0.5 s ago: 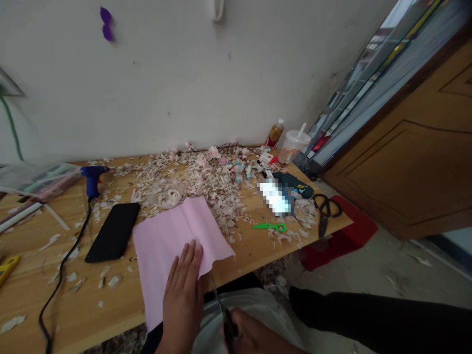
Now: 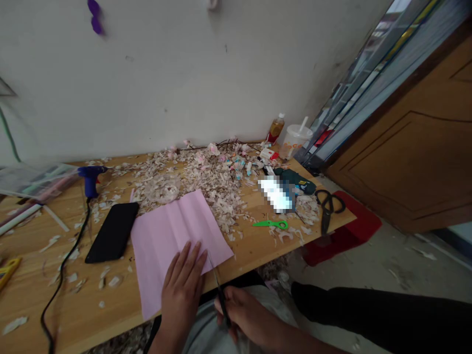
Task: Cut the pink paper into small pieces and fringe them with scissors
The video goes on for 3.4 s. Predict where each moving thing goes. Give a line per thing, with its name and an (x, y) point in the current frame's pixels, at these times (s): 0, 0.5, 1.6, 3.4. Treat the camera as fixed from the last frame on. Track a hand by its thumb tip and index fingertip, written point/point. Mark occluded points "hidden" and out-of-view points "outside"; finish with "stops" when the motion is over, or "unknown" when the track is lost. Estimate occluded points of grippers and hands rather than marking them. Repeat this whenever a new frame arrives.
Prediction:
left hand: (199, 271)/(208, 253) (199, 259)/(199, 250) (196, 265)/(203, 250) (202, 279)/(210, 266)

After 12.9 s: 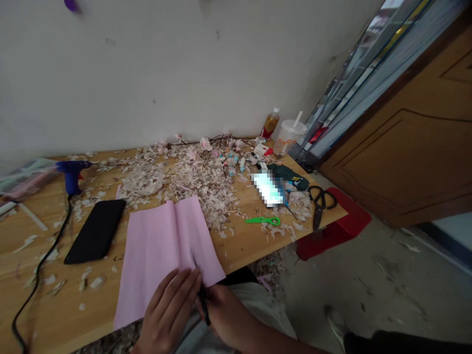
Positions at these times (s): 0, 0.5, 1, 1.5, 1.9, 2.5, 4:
left hand: (187, 305)/(201, 283) (185, 299)/(198, 277) (184, 299)/(197, 280) (186, 296)/(197, 277) (188, 293)/(195, 272) (187, 293)/(196, 273) (183, 296)/(195, 276)

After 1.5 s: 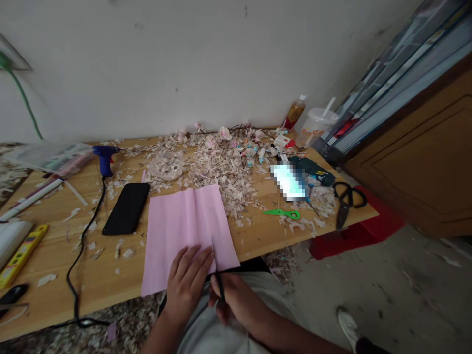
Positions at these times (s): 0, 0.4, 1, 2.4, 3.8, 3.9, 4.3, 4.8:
left hand: (206, 271)/(216, 256) (207, 269)/(214, 251) (206, 268)/(215, 252) (202, 271)/(213, 254) (201, 269)/(214, 246) (201, 269)/(214, 246) (203, 273)/(215, 250) (206, 278)/(216, 253)
right hand: (206, 274)/(207, 291) (215, 282)/(210, 290) (213, 278)/(217, 297) unknown

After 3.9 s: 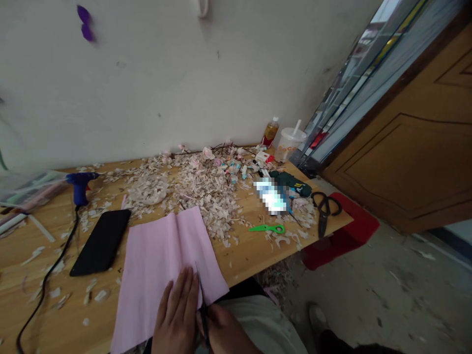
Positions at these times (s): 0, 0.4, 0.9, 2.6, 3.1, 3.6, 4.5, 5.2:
pink paper sheet: (166, 269) (167, 272) (170, 272) (190, 276) (188, 271) (188, 276) (187, 284) (187, 282)
black-handled scissors: (203, 310) (205, 302) (206, 304) (232, 286) (231, 282) (230, 285) (226, 293) (226, 290)
left hand: (188, 306)/(201, 277) (190, 310)/(202, 280) (193, 315)/(203, 284) (187, 224)/(185, 194) (182, 223)/(174, 190) unknown
right hand: (193, 309)/(189, 318) (199, 319)/(193, 321) (207, 320)/(200, 322) (241, 300)/(235, 292) (240, 295)/(231, 281) (237, 298)/(228, 279) (238, 302)/(228, 306) (238, 300)/(224, 293)

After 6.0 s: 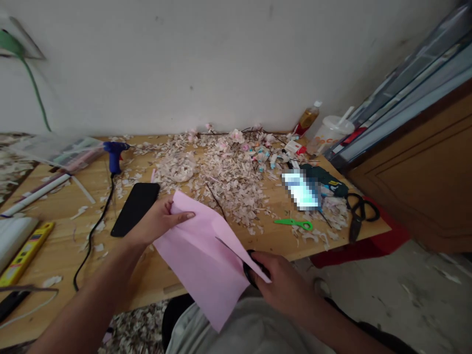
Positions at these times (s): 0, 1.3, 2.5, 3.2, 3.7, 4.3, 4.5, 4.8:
pink paper sheet: (210, 254) (205, 248) (208, 250) (209, 255) (215, 260) stops
black-handled scissors: (244, 264) (247, 248) (244, 252) (244, 259) (244, 263) stops
left hand: (194, 215)/(189, 212) (187, 217)/(184, 217) (183, 222)/(180, 225) (184, 224)/(185, 219) (186, 230)/(186, 227) (185, 234)/(183, 231) stops
right hand: (252, 272)/(244, 270) (254, 255)/(252, 256) (253, 259)/(244, 259) (257, 269)/(250, 265) (258, 269)/(238, 245) (252, 268)/(234, 239) (252, 264)/(234, 241) (253, 265)/(233, 240)

